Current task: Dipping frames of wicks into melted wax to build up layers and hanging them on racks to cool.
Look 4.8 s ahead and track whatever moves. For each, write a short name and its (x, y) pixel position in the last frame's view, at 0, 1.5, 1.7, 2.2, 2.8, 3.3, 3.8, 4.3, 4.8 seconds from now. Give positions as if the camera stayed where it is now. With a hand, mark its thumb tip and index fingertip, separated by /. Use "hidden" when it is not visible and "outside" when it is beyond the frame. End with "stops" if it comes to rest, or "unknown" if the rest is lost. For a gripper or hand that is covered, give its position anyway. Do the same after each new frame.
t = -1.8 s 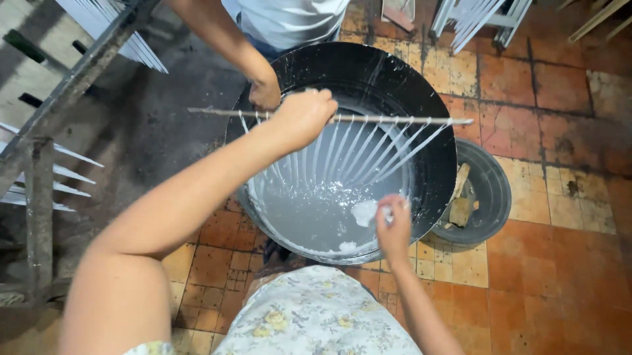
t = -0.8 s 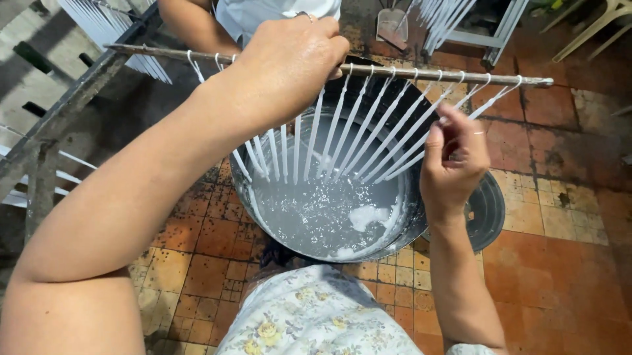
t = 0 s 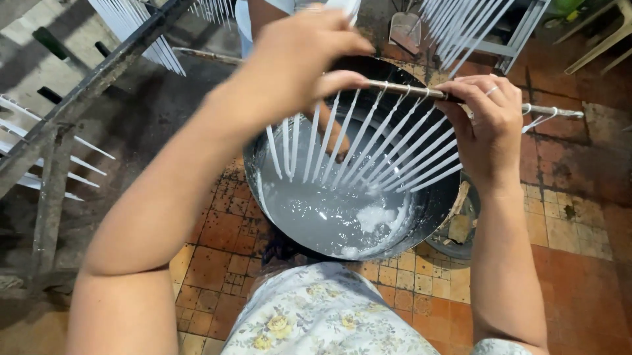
wooden rod with hanging wax-coated wicks: (363, 116) (377, 153) (374, 158) (369, 150) (355, 108) (333, 158) (325, 186) (324, 191) (327, 173)
left hand: (366, 86)/(364, 55) (404, 137)/(401, 117) (397, 142)/(392, 126) (387, 139)/(375, 130) (363, 93)/(363, 90) (328, 169)/(334, 166) (315, 191)/(326, 190) (317, 194)/(325, 193) (323, 177)/(333, 173)
right hand: (436, 98)/(439, 90) (428, 140)/(427, 129) (420, 146)/(419, 137) (412, 142)/(410, 130) (379, 202)/(382, 201) (359, 212)/(364, 205) stops

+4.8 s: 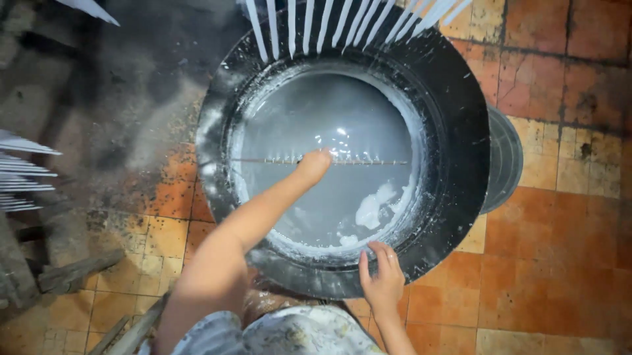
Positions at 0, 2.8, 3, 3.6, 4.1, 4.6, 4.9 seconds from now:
wooden rod with hanging wax-coated wicks: (321, 160) hidden (396, 262) (360, 171) (339, 146) (324, 157) (318, 162)
right hand: (366, 253)/(368, 245) (365, 280)/(368, 269) (368, 279)/(369, 266) (364, 277)/(368, 267) (365, 277)/(367, 266) (362, 269)/(365, 262) (360, 264)/(364, 259)

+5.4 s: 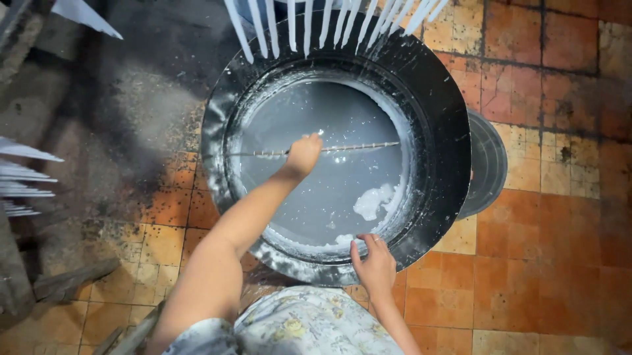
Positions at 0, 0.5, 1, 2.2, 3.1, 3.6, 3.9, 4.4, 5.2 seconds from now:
wooden rod with hanging wax-coated wicks: (316, 150) (325, 151) (342, 194) (340, 193) (353, 210) (348, 191) (340, 152) (323, 129) (324, 132)
left hand: (303, 154)/(314, 151) (335, 116)/(336, 126) (364, 158)/(359, 151) (193, 211)/(187, 219) (355, 200)/(347, 184) (367, 174)/(359, 163) (354, 141)/(347, 133) (330, 131)/(327, 124) (333, 130)/(327, 123)
right hand: (354, 243)/(357, 239) (395, 196)/(400, 191) (399, 179)/(396, 166) (408, 182)/(405, 176) (413, 198)/(407, 190) (403, 196)/(413, 171) (385, 233)/(383, 236) (358, 243)/(362, 237) (358, 245)/(361, 240)

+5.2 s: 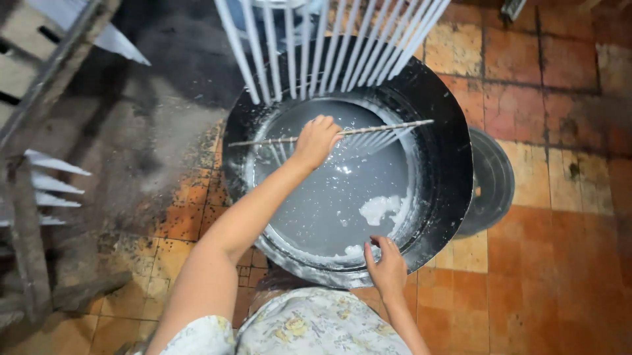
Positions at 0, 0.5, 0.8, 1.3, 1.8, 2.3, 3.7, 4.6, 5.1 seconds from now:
wooden rod with hanging wax-coated wicks: (334, 140) (354, 146) (366, 172) (383, 200) (392, 221) (388, 223) (361, 201) (352, 199) (350, 201)
left hand: (343, 138)/(337, 132) (384, 123)/(370, 111) (396, 151)/(379, 141) (402, 178)/(392, 164) (406, 198)/(396, 187) (406, 200)/(394, 191) (385, 185)/(372, 176) (367, 187)/(355, 180) (361, 191)/(352, 185)
right hand: (367, 244)/(370, 241) (366, 253)/(371, 244) (371, 252)/(374, 247) (456, 238)/(464, 240) (529, 254)/(533, 260) (526, 276)/(522, 271) (431, 252)/(430, 247) (357, 262)/(355, 252) (362, 267)/(358, 269)

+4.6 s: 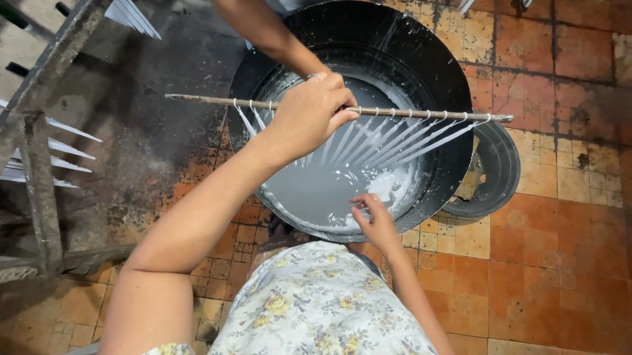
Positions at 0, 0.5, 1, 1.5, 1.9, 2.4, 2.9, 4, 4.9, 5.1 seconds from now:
wooden rod with hanging wax-coated wicks: (344, 128) (342, 133) (338, 130) (338, 85) (329, 108) (324, 148) (323, 155) (337, 119) (384, 99) (388, 100)
left hand: (357, 115)/(346, 110) (353, 123)/(345, 118) (351, 118)/(344, 115) (345, 80)/(340, 76) (331, 116)/(326, 114) (324, 155)/(320, 154) (324, 162)/(321, 161) (342, 118)/(336, 116) (414, 57)/(395, 48) (422, 54)/(402, 42)
right hand: (351, 211)/(349, 203) (355, 218)/(352, 219) (351, 214)/(347, 214) (354, 205)/(352, 199) (355, 189)/(354, 184) (352, 182)/(350, 179) (352, 181)/(349, 180) (346, 201)/(344, 193) (557, 91)/(565, 87) (546, 67)/(566, 75)

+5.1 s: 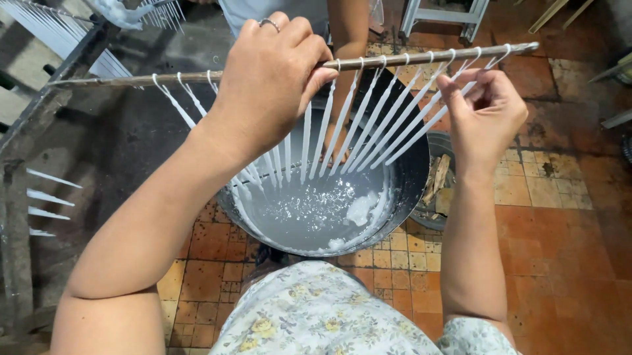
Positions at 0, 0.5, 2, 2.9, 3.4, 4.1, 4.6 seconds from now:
wooden rod with hanging wax-coated wicks: (316, 106) (308, 108) (312, 103) (306, 97) (308, 112) (297, 150) (302, 131)
left hand: (335, 69)/(318, 61) (341, 70)/(321, 60) (344, 64)/(328, 60) (333, 68)/(319, 60) (310, 105)/(306, 100) (303, 152)/(299, 150) (312, 123)/(304, 122)
right hand: (443, 76)/(457, 80) (453, 69)/(461, 81) (466, 65)/(475, 90) (378, 195)/(380, 184) (333, 217)/(334, 209) stops

